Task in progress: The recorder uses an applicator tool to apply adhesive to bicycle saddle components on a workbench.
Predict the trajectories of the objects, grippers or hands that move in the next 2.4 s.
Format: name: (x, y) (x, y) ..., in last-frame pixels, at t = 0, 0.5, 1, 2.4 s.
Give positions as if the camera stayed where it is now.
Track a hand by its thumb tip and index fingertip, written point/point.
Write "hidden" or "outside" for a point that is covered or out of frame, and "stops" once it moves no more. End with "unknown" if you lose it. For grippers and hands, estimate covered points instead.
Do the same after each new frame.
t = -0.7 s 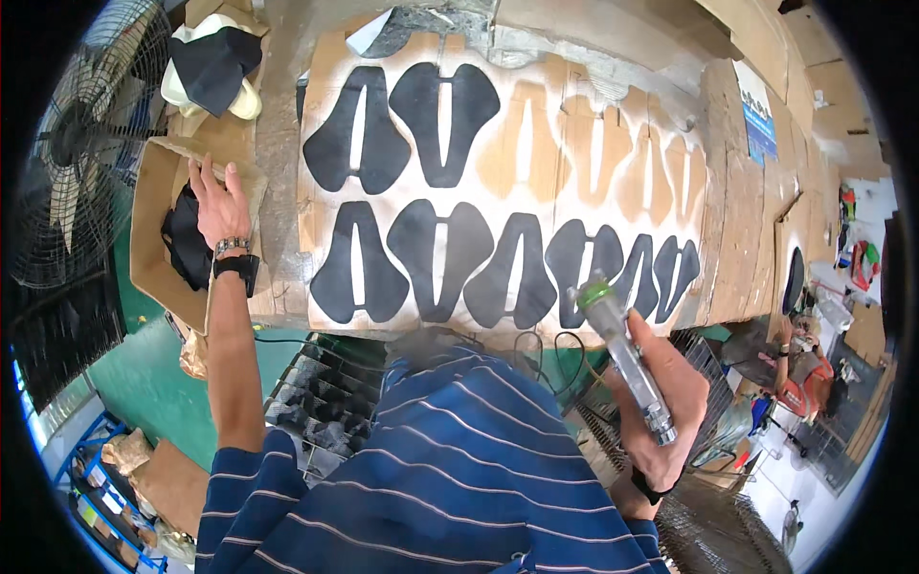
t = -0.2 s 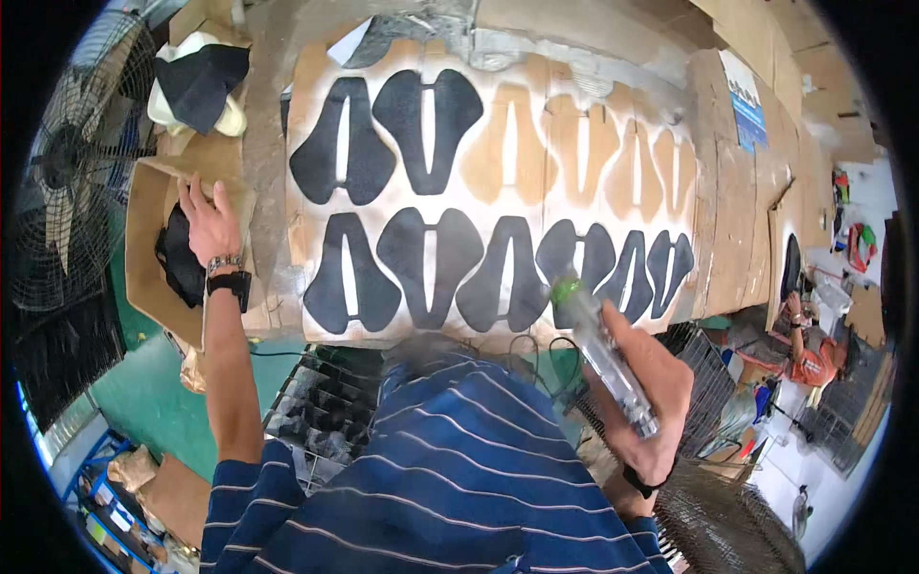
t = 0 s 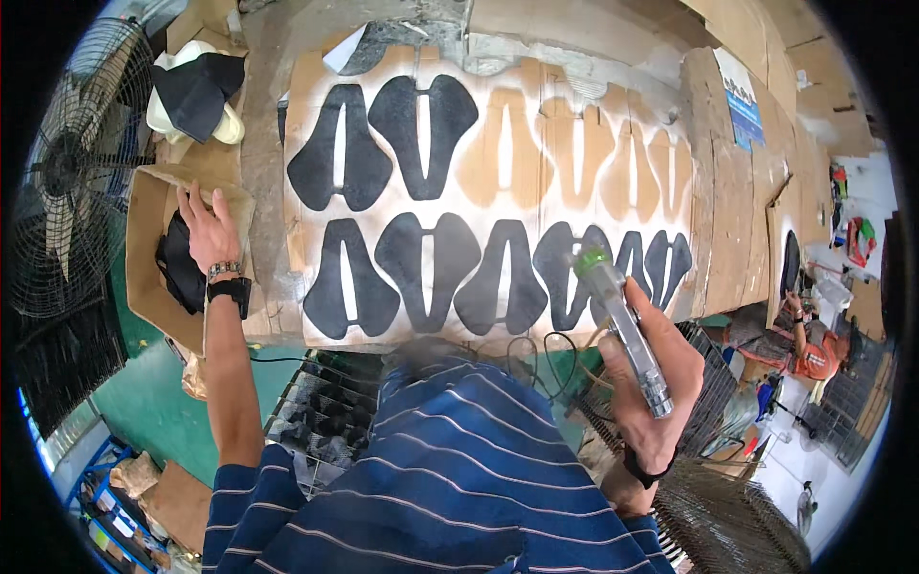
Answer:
silver adhesive spray gun with green nozzle: (625, 331) (620, 364) (630, 374) (612, 374)
right hand: (601, 346)/(631, 284) (606, 382)/(622, 326) (623, 393)/(634, 336) (592, 397)/(622, 330)

